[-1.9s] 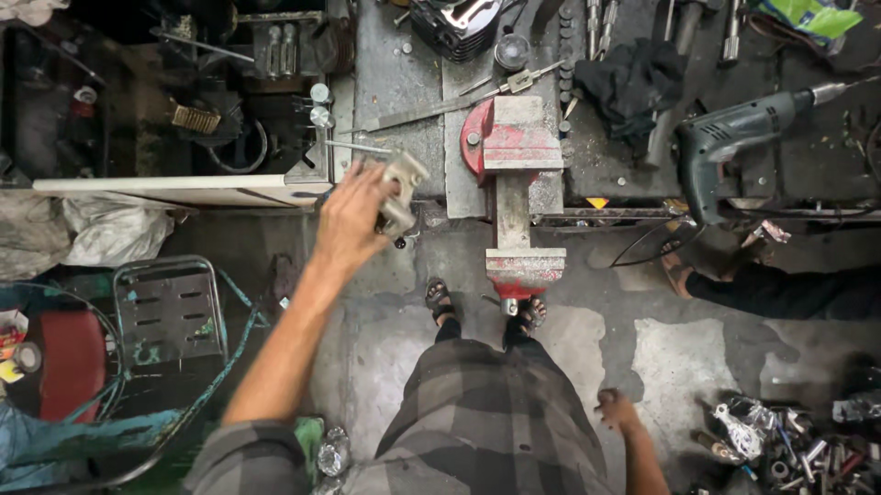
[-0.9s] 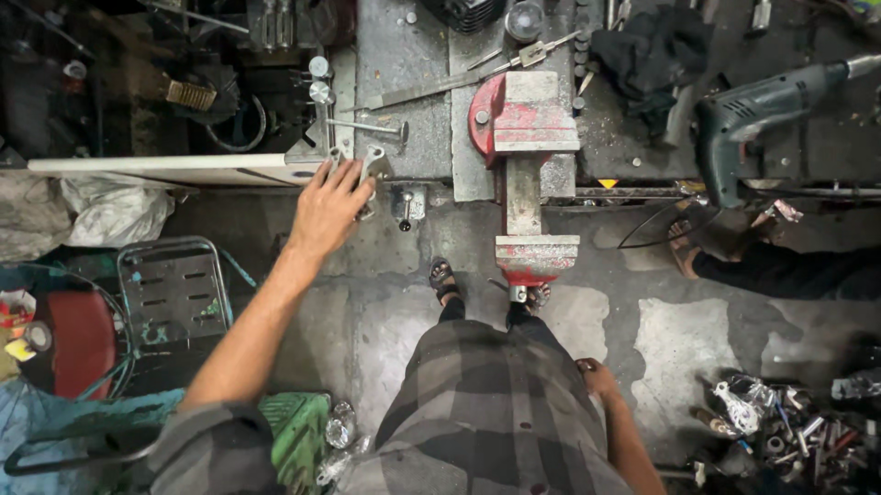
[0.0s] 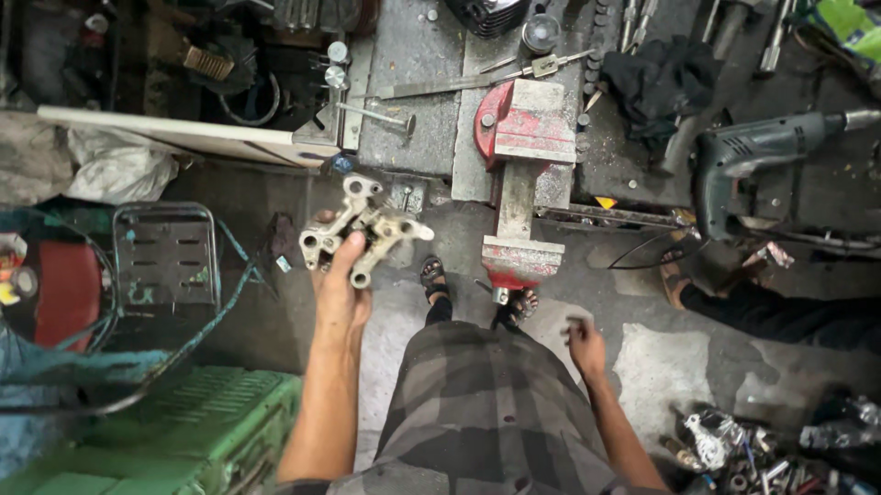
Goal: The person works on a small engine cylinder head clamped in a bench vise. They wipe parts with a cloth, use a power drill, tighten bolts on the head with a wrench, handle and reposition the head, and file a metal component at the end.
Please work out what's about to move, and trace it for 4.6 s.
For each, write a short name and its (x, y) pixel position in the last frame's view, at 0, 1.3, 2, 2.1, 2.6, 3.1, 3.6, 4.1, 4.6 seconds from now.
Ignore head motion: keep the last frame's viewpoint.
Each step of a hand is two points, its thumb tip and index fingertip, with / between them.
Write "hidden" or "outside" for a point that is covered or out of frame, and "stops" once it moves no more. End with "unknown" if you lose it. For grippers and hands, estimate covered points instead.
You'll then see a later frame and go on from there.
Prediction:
cast metal rocker arm assembly: (362, 231) (620, 334) (618, 354) (618, 361) (630, 367) (621, 347) (602, 336) (595, 335) (569, 345)
left hand: (360, 239)/(336, 213) (574, 323)/(620, 296) (598, 377)/(598, 307) (606, 393)/(598, 312) (602, 418)/(588, 320) (574, 400)/(582, 312) (555, 366)/(589, 321) (560, 365)/(595, 303) (557, 369)/(564, 306)
right hand: (567, 313)/(563, 306) (678, 369)/(702, 352) (673, 399)/(705, 383) (675, 407)/(707, 388) (697, 405)/(714, 378) (691, 382)/(699, 362) (670, 374)/(686, 363) (714, 401)/(717, 395) (616, 377)/(643, 362)

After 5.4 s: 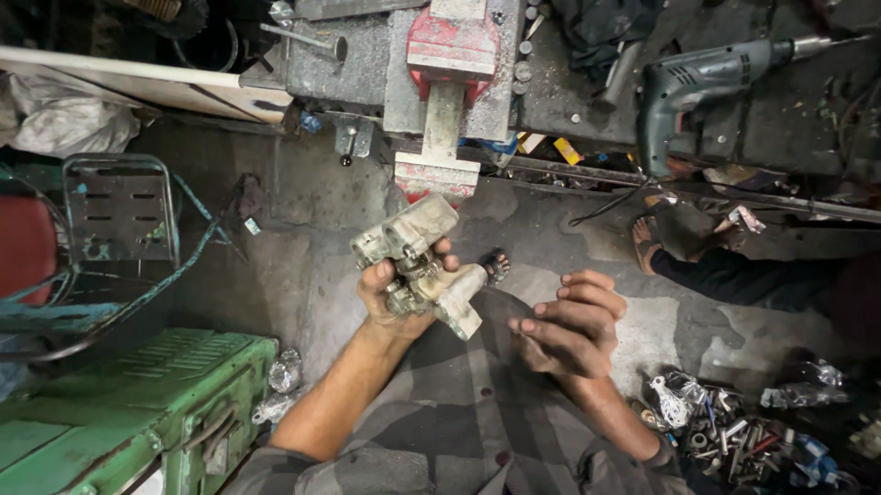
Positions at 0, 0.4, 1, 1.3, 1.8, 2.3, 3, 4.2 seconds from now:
cast metal rocker arm assembly: (420, 264) (422, 279) (423, 253) (432, 222) (450, 219) (449, 224) (473, 233) (443, 128)
left hand: (383, 267)/(426, 224) (391, 287)/(413, 225) (400, 261)/(404, 217) (407, 235)/(404, 195) (427, 251)/(412, 193) (425, 212)/(446, 201) (447, 231)/(456, 210) (405, 132)/(405, 121)
right hand: (507, 324)/(528, 329) (467, 347)/(485, 336) (484, 296)/(503, 275) (486, 261)/(502, 223) (514, 242)/(518, 227) (523, 237)/(521, 229) (543, 238)/(537, 228) (515, 128)/(505, 129)

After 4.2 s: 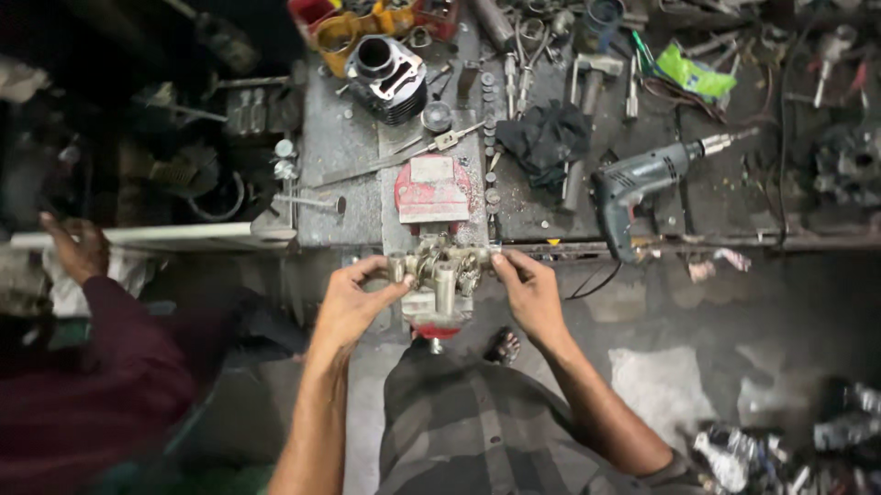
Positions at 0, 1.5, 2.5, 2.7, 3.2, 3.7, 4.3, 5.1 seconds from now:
cast metal rocker arm assembly: (438, 272) (436, 257) (434, 254) (433, 252) (432, 247) (434, 247) (435, 243) (436, 239)
steel bench vise handle: (436, 345) (433, 367) (468, 356) (431, 354) (406, 345) (374, 346) (453, 343) (378, 337)
left hand: (408, 286)/(406, 275) (416, 262)/(420, 253) (418, 255)/(422, 252) (417, 255)/(423, 254) (419, 251)/(420, 249) (417, 247)/(423, 247) (415, 244)/(419, 242) (412, 238)/(414, 237)
right hand: (498, 260)/(489, 260) (426, 367)/(437, 345) (485, 364)/(476, 368) (412, 364)/(418, 352) (383, 366)/(378, 347) (352, 380)/(348, 366) (446, 367)/(438, 366) (346, 370)/(343, 363)

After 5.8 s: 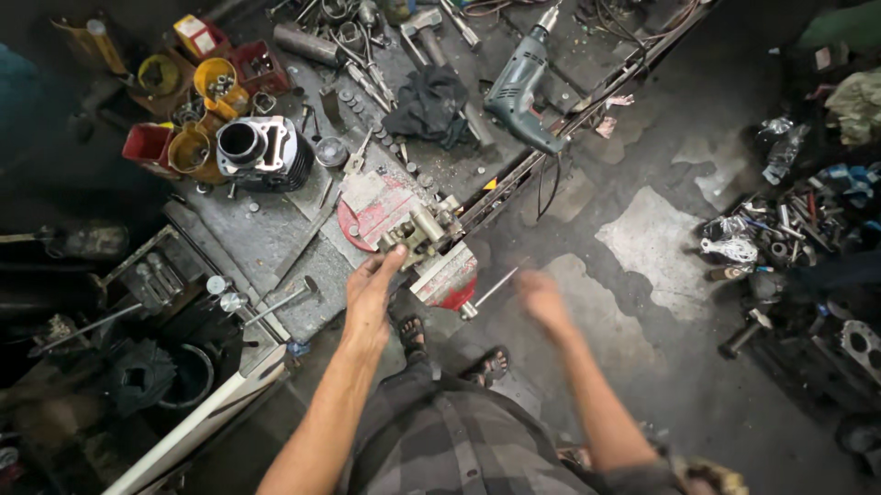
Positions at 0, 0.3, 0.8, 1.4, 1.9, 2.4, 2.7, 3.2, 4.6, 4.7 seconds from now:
steel bench vise handle: (496, 287) (486, 311) (499, 289) (497, 284) (487, 293) (453, 326) (496, 286) (464, 312) (489, 278) (489, 276)
right hand: (510, 283)/(499, 278) (500, 345)/(490, 337) (518, 315)/(505, 312) (520, 301)/(502, 275) (498, 306)/(481, 289) (456, 375)/(429, 361) (530, 266)/(531, 248) (471, 357)/(458, 337) (507, 265)/(497, 252) (506, 258)/(505, 254)

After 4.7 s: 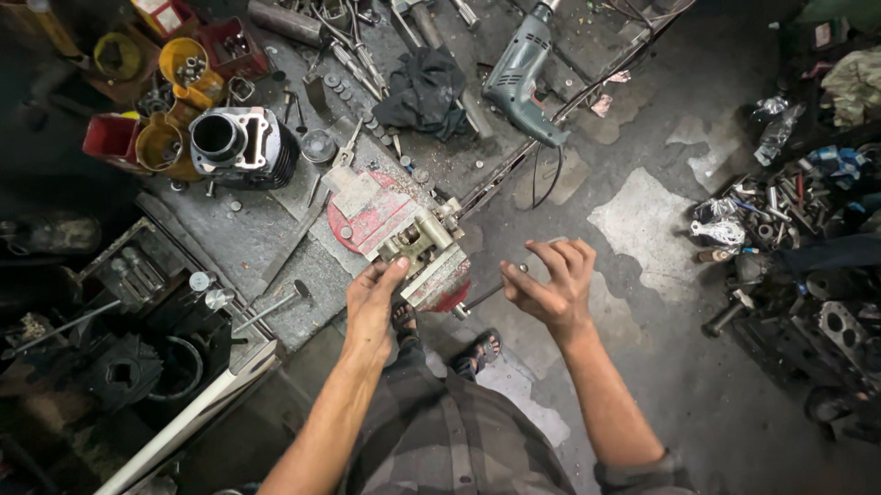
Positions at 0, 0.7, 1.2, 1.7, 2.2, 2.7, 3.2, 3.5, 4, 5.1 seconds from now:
cast metal rocker arm assembly: (420, 239) (412, 240) (414, 236) (406, 222) (427, 238) stops
dark cloth rag: (423, 94) (423, 94) (423, 94) (423, 94) (423, 94) (421, 83) (461, 41) (474, 42) (466, 51) outside
left hand: (402, 263)/(403, 269) (399, 260)/(374, 251) (403, 275)/(375, 252) (403, 274)/(373, 247) (403, 268)/(379, 258) (409, 314)/(382, 306) (326, 380)/(301, 377) (311, 336)/(288, 328) (321, 320)/(302, 309) (314, 331)/(298, 318)
right hand: (509, 271)/(509, 268) (518, 209)/(516, 197) (505, 211)/(508, 204) (501, 223)/(500, 218) (483, 228)/(481, 233) (443, 108)/(435, 44) outside (434, 107)/(444, 76) outside (439, 96)/(448, 65)

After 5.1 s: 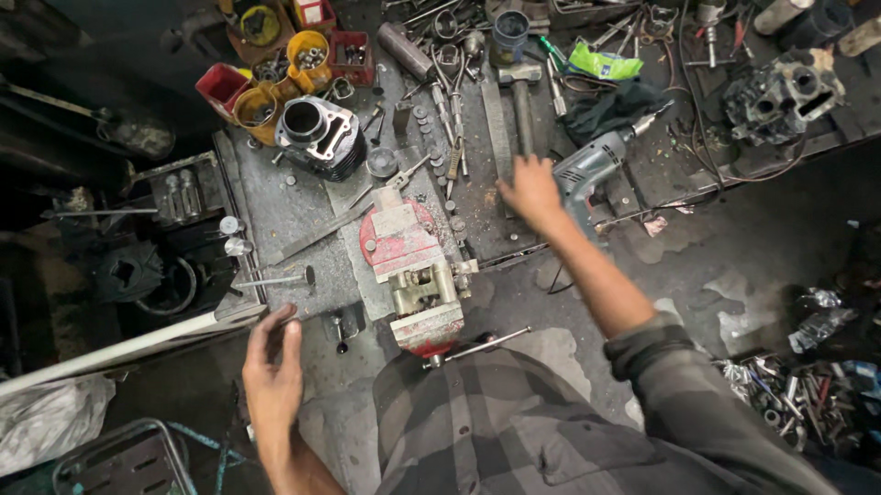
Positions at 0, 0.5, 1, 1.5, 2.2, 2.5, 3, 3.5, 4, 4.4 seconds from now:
steel bench vise handle: (479, 346) (479, 346) (479, 346) (478, 354) (398, 375) stops
large flat metal file: (497, 131) (501, 139) (544, 149) (571, 179) (535, 261) (516, 276) (498, 258) (502, 229) (500, 216) (496, 250)
left hand: (294, 327)/(286, 309) (302, 336)/(297, 318) (373, 356)/(364, 363) (424, 379)/(422, 388) (303, 385)/(310, 393) (362, 291)/(356, 288) (490, 236)/(461, 228) (480, 231)/(468, 225) (482, 221)/(483, 213) (482, 252)/(479, 244)
right hand: (498, 170)/(516, 149) (490, 181)/(520, 142) (559, 214)/(540, 216) (587, 283)/(560, 276) (538, 328)/(537, 310) (502, 332)/(509, 313) (484, 337)/(505, 301) (483, 317)/(493, 288) (485, 312)/(491, 286) (490, 343)/(495, 316)

